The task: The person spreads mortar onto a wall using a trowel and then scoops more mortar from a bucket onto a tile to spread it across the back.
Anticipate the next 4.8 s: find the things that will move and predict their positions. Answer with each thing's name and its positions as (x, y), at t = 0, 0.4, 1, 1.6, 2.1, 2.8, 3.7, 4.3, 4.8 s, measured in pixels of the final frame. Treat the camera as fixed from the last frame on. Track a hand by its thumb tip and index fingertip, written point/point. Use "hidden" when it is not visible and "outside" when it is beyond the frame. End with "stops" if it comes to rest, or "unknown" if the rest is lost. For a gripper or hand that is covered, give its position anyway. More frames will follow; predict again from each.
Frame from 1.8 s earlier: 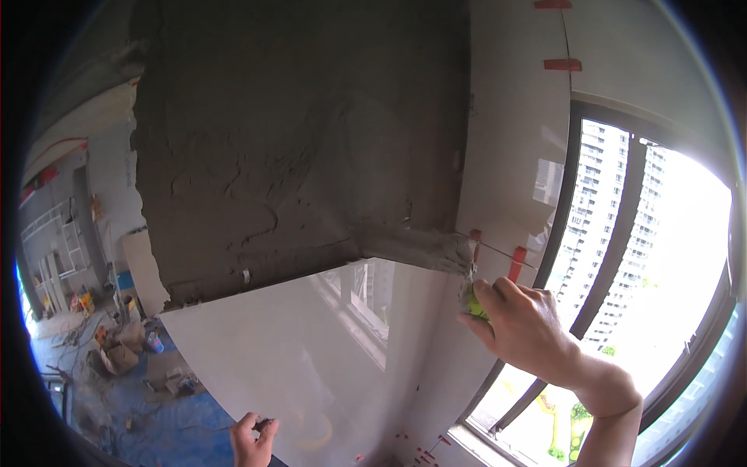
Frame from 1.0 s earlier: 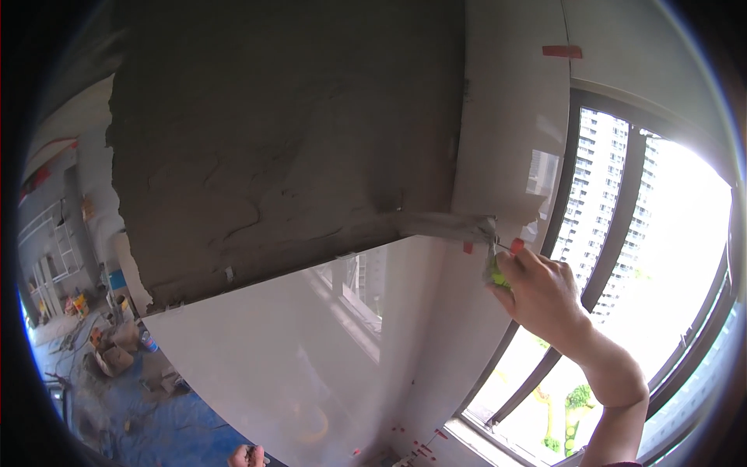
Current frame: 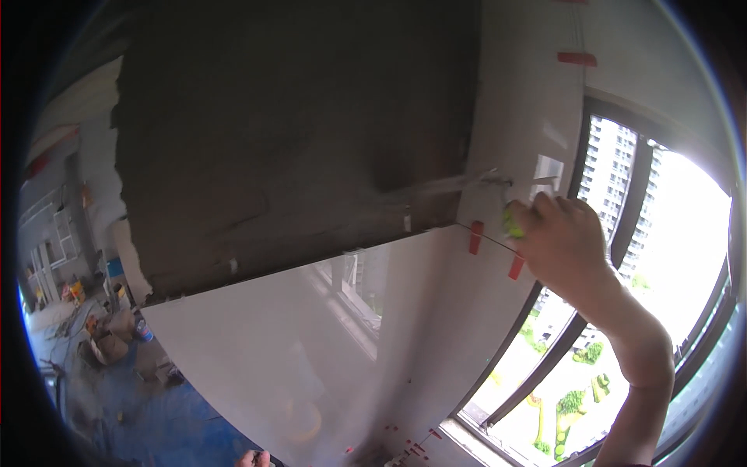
trowel with green handle: (476, 184) (401, 207) (386, 232) (347, 173) (320, 227) (282, 209) (272, 246) (232, 251) (218, 135)
left hand: (267, 452)/(268, 456) (278, 465)/outside outside outside outside outside outside outside outside
right hand: (526, 235)/(531, 215) (501, 260)/(489, 221) (487, 274)/(466, 244) (471, 251)/(463, 204) (449, 287)/(422, 245) (397, 253)/(403, 222) (390, 315)/(367, 259) (339, 338)/(291, 275) (334, 238)/(324, 142)

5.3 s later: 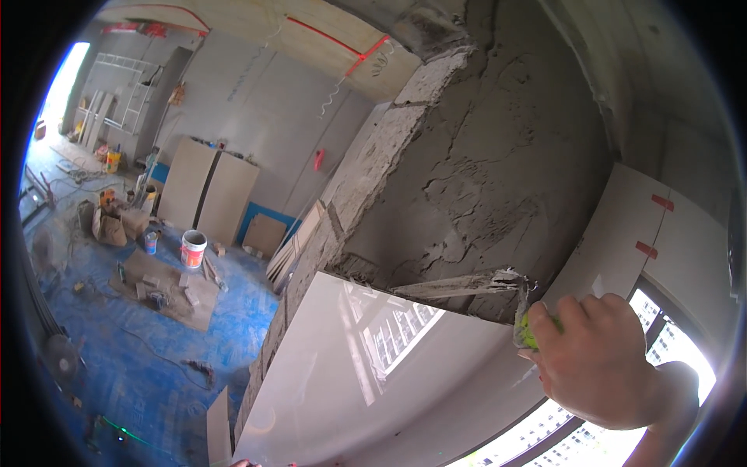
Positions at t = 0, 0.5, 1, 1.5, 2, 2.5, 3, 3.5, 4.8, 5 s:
trowel with green handle: (481, 284) (475, 287) (478, 279) (465, 279) (527, 209) (535, 367) (453, 452) (422, 454) outside outside
left hand: (261, 466)/outside (258, 466)/outside (256, 463)/outside (257, 464)/outside outside (284, 444)/(283, 430) (422, 351)/(407, 304) outside unknown
right hand: (543, 364)/(547, 321) (535, 362)/(542, 323) (542, 357)/(549, 314) (514, 355)/(528, 316) (583, 292)/(599, 267) (494, 416)/(509, 400) outside outside outside outside

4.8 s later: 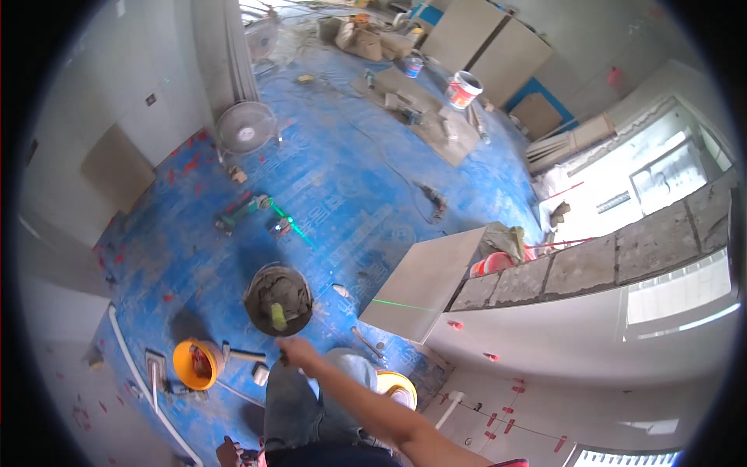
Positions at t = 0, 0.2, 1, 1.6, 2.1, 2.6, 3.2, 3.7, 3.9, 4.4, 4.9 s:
large tile with ribbed back: (420, 284) (420, 284) (424, 278) (430, 277) (419, 273) (402, 267) (408, 251) outside outside (375, 461) (391, 428)
left hand: (233, 441)/(241, 442) (227, 450)/(228, 443) (215, 404)/(220, 406) (312, 309)/(310, 303) (269, 341)/(264, 342) (273, 367)/(268, 370) (333, 322)/(336, 328) (512, 347)/(511, 356) (535, 403)/(529, 410) (440, 379)/(447, 388) (471, 352)/(474, 351)
right hand: (275, 344)/(277, 349) (290, 362)/(293, 357) (443, 287)/(450, 284) (442, 298)/(445, 303) (424, 283)/(427, 290) (416, 276)/(419, 282) (450, 335)/(465, 344) outside outside outside outside

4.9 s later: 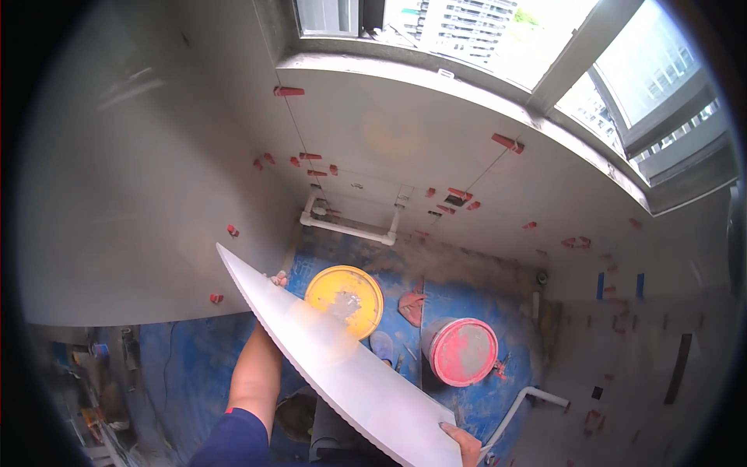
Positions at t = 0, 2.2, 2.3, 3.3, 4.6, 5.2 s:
large tile with ribbed back: (344, 371) (421, 397) (428, 399) (432, 351) (421, 332) (420, 338)
left hand: (268, 278)/(269, 271) (410, 434)/(422, 418) (361, 387)/(351, 380) (363, 341)/(359, 349) (417, 349)/(397, 324) (398, 357)/(399, 323)
right hand: (445, 439)/(444, 425) (521, 412)/(507, 415) (521, 421)/(508, 424) (505, 395)/(501, 406) (437, 395)/(446, 373) (453, 372)/(469, 344)

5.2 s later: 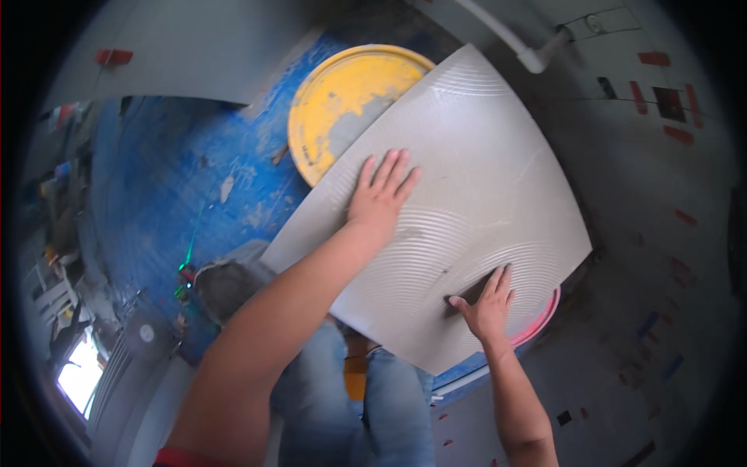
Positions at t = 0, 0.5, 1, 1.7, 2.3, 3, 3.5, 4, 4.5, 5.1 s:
trowel with green handle: (235, 332) (235, 332) (235, 332) (243, 330) (216, 279) (236, 328) (242, 309) (234, 313) (223, 329) (436, 324)
large tile with ribbed back: (438, 216) (435, 223) (410, 259) stops
left hand: (376, 231)/(412, 165) (377, 243)/(415, 173) (338, 282)/(355, 261) (251, 395)/(242, 381) (307, 427)/(310, 426) (288, 425)/(291, 426) (279, 419)/(282, 421) (277, 422)/(281, 424) (272, 416)/(277, 417) (268, 403)/(270, 407)
right hand: (455, 302)/(504, 270) (433, 318)/(478, 292) (361, 357)/(372, 353) (258, 350)/(281, 342) (234, 295)/(232, 280) (252, 327)/(255, 329) (259, 316)/(268, 308) (252, 321)/(263, 316) (250, 343)/(255, 333) (450, 350)/(473, 346)

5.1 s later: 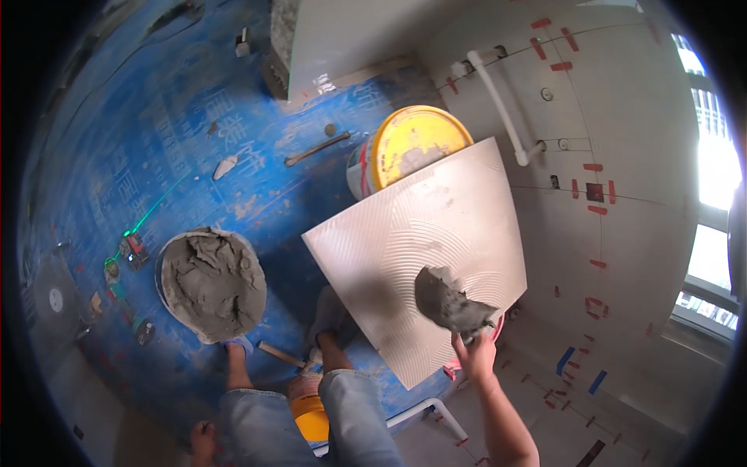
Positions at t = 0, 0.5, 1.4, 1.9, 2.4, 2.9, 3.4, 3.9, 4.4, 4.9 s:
trowel with green handle: (455, 309) (392, 280) (264, 299) (255, 287) (229, 286) (220, 296) (246, 336) (488, 316) (473, 317) (380, 301)
left hand: (212, 426)/(214, 431) (228, 440)/(229, 441) (233, 457)/(238, 460) (223, 463)/(225, 461) (209, 452)/(214, 454) (187, 444)/(192, 448) (198, 426)/(198, 423) (211, 412)/(210, 407) (207, 409)/(208, 397) (212, 424)/(212, 421)
right hand: (455, 338)/(470, 336) (387, 333)/(406, 337) (269, 322)/(286, 323) (248, 319)/(260, 326) (222, 314)/(229, 325) (218, 324)/(228, 325) (270, 379)/(273, 372) (487, 367)/(485, 371) (449, 352)/(454, 359) (363, 350)/(379, 343)

